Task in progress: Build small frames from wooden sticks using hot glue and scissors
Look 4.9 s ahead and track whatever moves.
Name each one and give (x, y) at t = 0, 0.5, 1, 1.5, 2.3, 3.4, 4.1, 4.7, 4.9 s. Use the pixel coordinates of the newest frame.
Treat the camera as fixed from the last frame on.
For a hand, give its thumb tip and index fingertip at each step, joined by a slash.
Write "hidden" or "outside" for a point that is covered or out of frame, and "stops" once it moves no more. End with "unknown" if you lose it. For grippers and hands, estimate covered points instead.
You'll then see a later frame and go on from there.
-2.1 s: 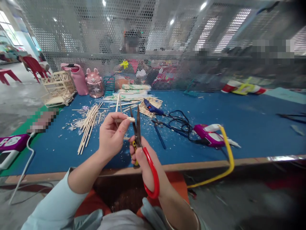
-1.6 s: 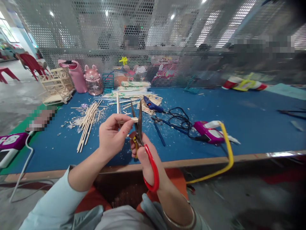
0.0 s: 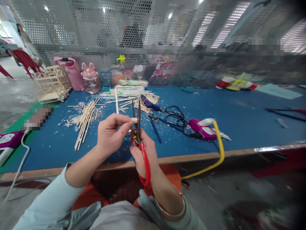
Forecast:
scissors with red and yellow handles: (138, 136) (138, 134) (138, 133) (141, 133) (169, 133) (169, 129) stops
left hand: (132, 123)/(130, 121) (133, 122)/(129, 121) (133, 122)/(130, 121) (136, 123)/(132, 123) (125, 125)/(128, 124) (122, 133)/(119, 130) (124, 126)/(125, 129) (123, 126)/(124, 130) (122, 128)/(123, 130)
right hand: (132, 147)/(130, 140) (133, 146)/(131, 140) (133, 142)/(131, 139) (135, 143)/(131, 131) (167, 137)/(169, 131) (130, 125)/(124, 121) (127, 124)/(123, 123) stops

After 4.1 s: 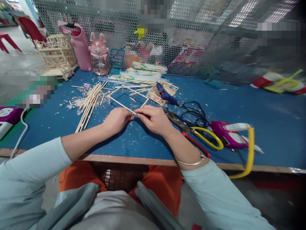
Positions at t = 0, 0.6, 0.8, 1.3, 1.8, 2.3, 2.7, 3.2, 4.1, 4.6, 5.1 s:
rectangular wooden stick frame with short legs: (129, 101) (129, 101) (128, 101) (129, 101) (125, 101) (128, 98) (129, 100) (127, 99) (127, 100) (127, 95) (125, 102)
left hand: (132, 117)/(132, 120) (130, 117)/(131, 121) (130, 119)/(130, 120) (132, 115)/(131, 119) (122, 111)/(119, 111) (120, 91)/(124, 89) (121, 97)/(125, 95) (126, 109)/(130, 107) (125, 105)/(128, 106) (126, 99)/(130, 98) (88, 65)/(92, 65)
right hand: (137, 115)/(132, 114) (136, 113)/(132, 113) (135, 113)/(132, 113) (134, 113)/(130, 113) (144, 113)/(139, 101) (151, 110)/(149, 111) (151, 110)/(148, 111) (145, 115)/(141, 117) (148, 113)/(146, 113) (149, 111)/(150, 111) (155, 107)/(150, 110)

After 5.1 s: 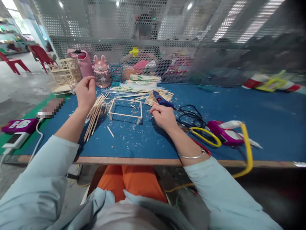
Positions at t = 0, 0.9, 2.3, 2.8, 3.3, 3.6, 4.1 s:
scissors with red and yellow handles: (186, 130) (186, 130) (186, 130) (186, 130) (184, 129) (184, 128) (158, 128)
left hand: (95, 81)/(97, 81) (109, 95)/(112, 93) (124, 109)/(126, 105) (121, 104)/(123, 106) (124, 113)/(126, 113) (121, 127)/(118, 124) (129, 96)/(127, 97)
right hand: (154, 112)/(149, 115) (148, 110)/(146, 104) (149, 108)/(149, 100) (161, 108)/(156, 107) (188, 136)/(189, 131) (187, 136)/(188, 125) (161, 130)/(149, 129)

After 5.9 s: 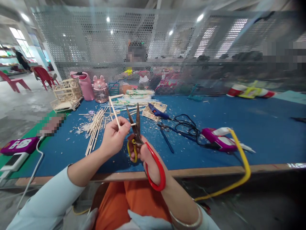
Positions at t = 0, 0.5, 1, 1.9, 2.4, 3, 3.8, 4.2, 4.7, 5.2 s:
scissors with red and yellow handles: (138, 137) (138, 137) (138, 139) (144, 136) (172, 139) (191, 147) stops
rectangular wooden stick frame with short legs: (118, 113) (119, 113) (122, 110) (120, 109) (122, 123) (121, 126) (122, 126) (124, 124) (130, 123) (129, 123)
left hand: (130, 123)/(128, 129) (129, 122)/(129, 130) (135, 127)/(133, 131) (133, 125)/(132, 130) (127, 143)/(123, 140) (101, 121)/(108, 119) (119, 119)/(123, 111) (107, 126)/(109, 127) (117, 120)/(118, 120) (120, 139)/(118, 133)
right hand: (142, 143)/(128, 137) (139, 142)/(128, 139) (129, 151)/(131, 133) (138, 144)/(135, 137) (159, 140)/(161, 135) (171, 146)/(179, 142) (170, 147)/(178, 143) stops

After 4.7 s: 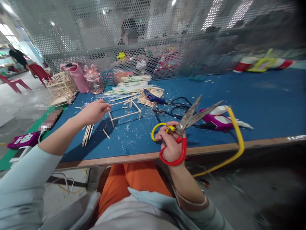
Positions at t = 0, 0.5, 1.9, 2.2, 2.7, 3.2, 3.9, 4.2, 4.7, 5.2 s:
scissors with red and yellow handles: (180, 129) (179, 129) (129, 120) (127, 121) (127, 122) (126, 122) (131, 124) (127, 123) (130, 124) (130, 124)
rectangular wooden stick frame with short legs: (123, 111) (123, 111) (106, 89) (102, 88) (103, 87) (102, 86) (110, 89) (105, 88) stops
left hand: (110, 109)/(112, 109) (115, 127)/(113, 122) (121, 107)/(119, 113) (122, 108)/(118, 113) (123, 111)/(120, 115) (122, 111)/(120, 116) (125, 113)/(122, 118) (121, 109)/(119, 114) (125, 112)/(122, 115) (125, 113)/(123, 115)
right hand: (161, 130)/(167, 126) (161, 130)/(167, 125) (122, 125)/(122, 121) (120, 128)/(121, 121) (119, 130)/(119, 120) (121, 135)/(119, 119) (124, 132)/(122, 128) (118, 131)/(119, 122) (120, 131)/(121, 121) (121, 131)/(122, 122)

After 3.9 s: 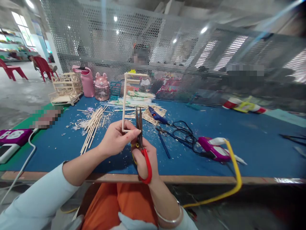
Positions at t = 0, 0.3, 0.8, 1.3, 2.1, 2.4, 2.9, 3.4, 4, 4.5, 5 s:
scissors with red and yellow handles: (140, 141) (138, 140) (142, 141) (141, 141) (141, 142) (141, 142) (139, 140) (185, 148) (192, 153) stops
rectangular wooden stick frame with short legs: (128, 102) (124, 100) (125, 100) (123, 98) (124, 99) (125, 98) (126, 101) (128, 127) (131, 129) (131, 129) (127, 126)
left hand: (140, 130)/(133, 134) (137, 125)/(131, 128) (140, 128)/(134, 130) (138, 129)/(135, 130) (137, 131)/(135, 132) (137, 131)/(135, 133) (139, 132)/(135, 135) (119, 142)/(120, 139) (136, 128)/(127, 117) (117, 100)/(114, 98) (111, 132)/(113, 129)
right hand: (131, 148)/(129, 143) (128, 147)/(129, 136) (132, 148)/(131, 136) (132, 148)/(131, 136) (132, 150)/(131, 136) (133, 149)/(131, 137) (131, 140)/(130, 143) (178, 148)/(172, 147) (186, 151)/(179, 149) stops

